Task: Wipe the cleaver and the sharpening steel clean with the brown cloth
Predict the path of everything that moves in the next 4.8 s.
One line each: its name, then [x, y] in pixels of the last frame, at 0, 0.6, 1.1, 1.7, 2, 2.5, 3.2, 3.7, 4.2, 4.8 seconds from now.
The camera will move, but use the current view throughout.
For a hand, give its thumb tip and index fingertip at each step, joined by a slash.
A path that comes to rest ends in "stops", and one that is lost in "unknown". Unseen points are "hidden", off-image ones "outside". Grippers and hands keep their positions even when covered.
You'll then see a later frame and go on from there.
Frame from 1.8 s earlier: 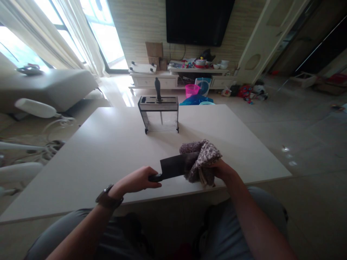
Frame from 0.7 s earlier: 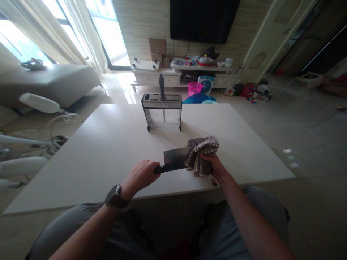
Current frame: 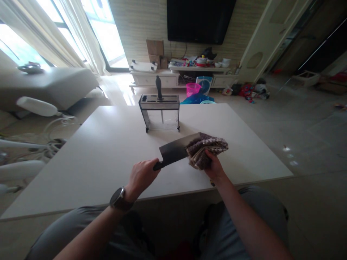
steel cleaver with black handle: [173, 152] [194, 145] [184, 156] [194, 145] [184, 157] [182, 153] [196, 143] [184, 157] stops
brown patterned cloth: [205, 149] [190, 158] [209, 149] [189, 160] [202, 153] [208, 149] [191, 157] [202, 152] [214, 147] [206, 151]
left hand: [157, 166]/[158, 167] [177, 181]/[179, 174] [178, 178]/[176, 175] [178, 181]/[179, 177] [179, 178]/[177, 177] [175, 174]/[172, 173] [178, 180]/[179, 174] [177, 177]/[175, 176] [169, 173]/[169, 170] [171, 174]/[171, 172]
right hand: [204, 150]/[201, 147] [188, 160]/[189, 157] [206, 147]/[203, 147] [184, 165]/[187, 159] [197, 152]/[199, 149] [203, 150]/[202, 147] [185, 165]/[188, 160] [195, 154]/[196, 151] [207, 148]/[207, 145] [199, 152]/[200, 150]

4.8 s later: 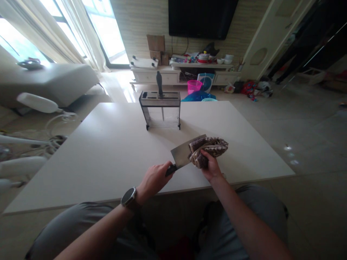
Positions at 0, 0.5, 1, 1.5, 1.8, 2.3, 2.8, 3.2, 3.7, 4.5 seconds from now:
steel cleaver with black handle: [183, 154] [185, 156] [185, 143] [196, 141] [193, 142] [195, 141] [183, 154] [174, 151] [173, 160] [172, 160]
brown patterned cloth: [207, 149] [209, 150] [196, 153] [192, 155] [193, 154] [196, 153] [216, 145] [207, 147] [200, 154] [199, 153]
left hand: [172, 172]/[171, 169] [176, 177]/[170, 181] [180, 172]/[174, 177] [184, 177]/[182, 179] [180, 174]/[174, 177] [179, 180]/[176, 180] [164, 174]/[165, 175] [151, 160]/[150, 164] [150, 165]/[150, 168] [149, 164]/[149, 168]
right hand: [200, 150]/[201, 148] [202, 150]/[202, 147] [191, 157]/[192, 154] [184, 162]/[188, 156] [185, 160]/[188, 154] [188, 157]/[192, 153] [206, 146]/[208, 144] [202, 153]/[203, 148] [194, 163]/[196, 154] [193, 160]/[195, 153]

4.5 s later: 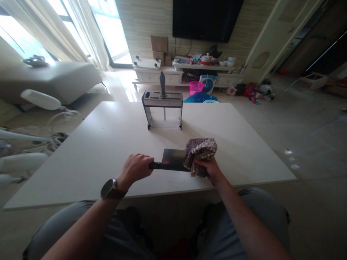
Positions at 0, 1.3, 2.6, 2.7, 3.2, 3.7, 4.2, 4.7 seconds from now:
steel cleaver with black handle: [173, 160] [173, 161] [166, 139] [162, 130] [159, 114] [178, 118] [167, 123] [171, 121]
brown patterned cloth: [201, 155] [199, 155] [206, 123] [216, 117] [205, 129] [187, 138] [189, 134] [184, 137]
left hand: [150, 164]/[149, 168] [151, 165]/[150, 169] [144, 151]/[142, 153] [142, 148]/[140, 151] [153, 150]/[156, 163] [172, 155]/[170, 167] [164, 153]/[159, 156] [167, 164]/[164, 159]
right hand: [194, 161]/[196, 154] [193, 161]/[194, 155] [200, 127]/[201, 122] [207, 123]/[206, 120] [204, 143]/[198, 136] [180, 142]/[182, 134] stops

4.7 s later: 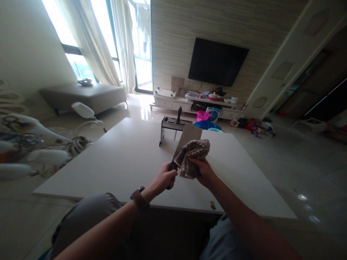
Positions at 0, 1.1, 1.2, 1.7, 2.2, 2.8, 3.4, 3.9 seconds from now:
steel cleaver with black handle: [184, 142] [187, 140] [185, 142] [188, 141] [185, 145] [181, 160] [179, 172] [181, 169]
brown patterned cloth: [192, 155] [193, 155] [195, 155] [192, 157] [196, 154] [213, 147] [203, 154] [208, 149]
left hand: [178, 174]/[175, 170] [175, 170]/[174, 169] [175, 170]/[173, 168] [179, 174]/[177, 171] [176, 175]/[173, 171] [162, 174]/[162, 171] [162, 181]/[164, 179] [163, 181]/[166, 178]
right hand: [189, 158]/[190, 152] [186, 159]/[190, 152] [188, 159]/[191, 151] [184, 162]/[188, 155] [192, 157]/[193, 152] [207, 150]/[208, 144] [200, 162]/[200, 153] [203, 154]/[204, 149]

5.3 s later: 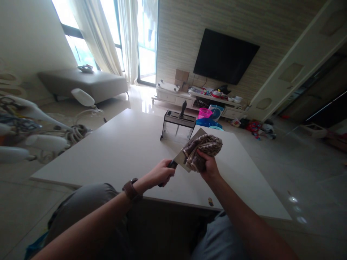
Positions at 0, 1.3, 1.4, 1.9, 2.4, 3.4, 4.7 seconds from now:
steel cleaver with black handle: [184, 155] [186, 141] [184, 140] [191, 138] [188, 137] [184, 137] [184, 156]
brown patterned cloth: [202, 149] [201, 151] [201, 150] [194, 155] [195, 153] [193, 153] [202, 150]
right hand: [196, 150]/[198, 147] [194, 154]/[197, 148] [194, 154]/[197, 148] [185, 159]/[189, 153] [187, 161]/[192, 150] [187, 163]/[190, 152] [195, 150]/[194, 148]

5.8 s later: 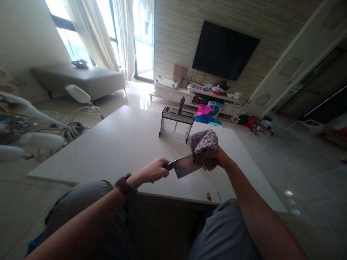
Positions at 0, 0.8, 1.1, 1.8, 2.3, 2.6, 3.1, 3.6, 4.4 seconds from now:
steel cleaver with black handle: [184, 166] [185, 165] [183, 166] [183, 162] [187, 160] [187, 152] [183, 149] [185, 134] [183, 143]
brown patterned cloth: [204, 148] [206, 144] [202, 148] [208, 145] [213, 139] [212, 140] [200, 145] [190, 152] [202, 144]
left hand: [167, 175]/[167, 175] [167, 176]/[169, 175] [164, 174]/[166, 174] [166, 172]/[167, 172] [170, 175]/[172, 173] [174, 172]/[173, 169] [175, 171]/[173, 167] [175, 171]/[174, 168] [174, 168]/[171, 165]
right hand: [202, 157]/[202, 145] [203, 151]/[203, 144] [200, 157]/[200, 145] [206, 153]/[206, 145] [209, 142]/[210, 137] [205, 142]/[207, 138] [193, 148]/[196, 143] [184, 155]/[188, 148] [194, 148]/[197, 142]

